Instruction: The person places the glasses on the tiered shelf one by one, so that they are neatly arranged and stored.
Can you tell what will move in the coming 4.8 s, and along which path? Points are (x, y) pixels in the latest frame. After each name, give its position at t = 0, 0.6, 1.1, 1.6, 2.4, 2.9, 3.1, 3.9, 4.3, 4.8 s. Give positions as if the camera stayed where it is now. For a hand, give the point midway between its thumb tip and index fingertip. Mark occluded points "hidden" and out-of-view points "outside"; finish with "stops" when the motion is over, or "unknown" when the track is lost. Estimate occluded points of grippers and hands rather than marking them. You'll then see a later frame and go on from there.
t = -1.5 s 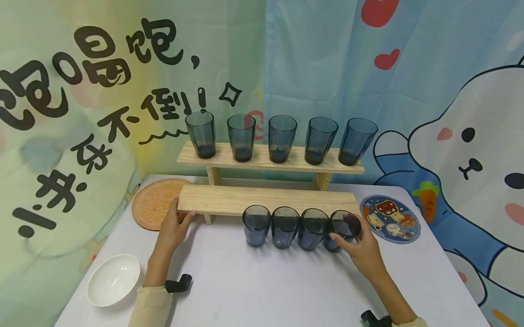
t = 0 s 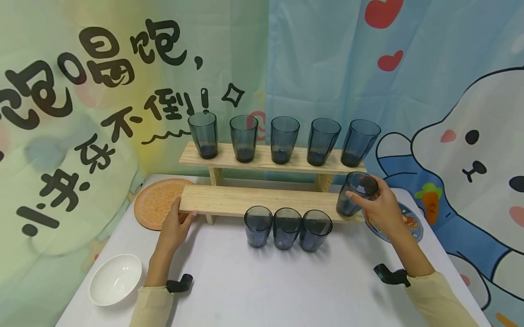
blue-gray drinking glass: (314, 231) (314, 231) (314, 231) (314, 231) (314, 230) (315, 231) (315, 231) (317, 244) (325, 236) (324, 201)
right hand: (361, 182) (360, 180) (365, 180) (368, 200) (319, 220) (318, 221) (318, 222) (321, 235) (330, 226) (330, 193)

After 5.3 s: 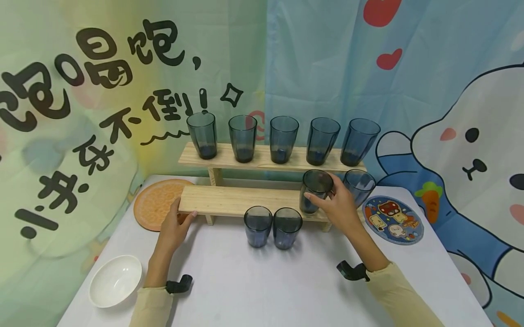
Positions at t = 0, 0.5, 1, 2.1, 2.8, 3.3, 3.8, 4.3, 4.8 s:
blue-gray drinking glass: (287, 228) (287, 228) (287, 228) (287, 228) (286, 228) (286, 230) (290, 223) (287, 198) (272, 186)
right hand: (319, 181) (319, 180) (320, 178) (301, 214) (291, 218) (291, 221) (295, 213) (291, 189) (277, 175)

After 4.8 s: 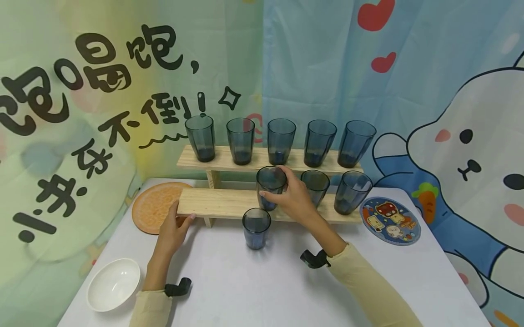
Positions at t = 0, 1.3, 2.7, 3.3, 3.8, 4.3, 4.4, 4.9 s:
blue-gray drinking glass: (256, 229) (256, 229) (257, 228) (254, 230) (243, 215) (227, 191) (225, 189) (220, 187)
right hand: (275, 177) (273, 175) (262, 218) (260, 220) (249, 205) (233, 180) (232, 178) (226, 175)

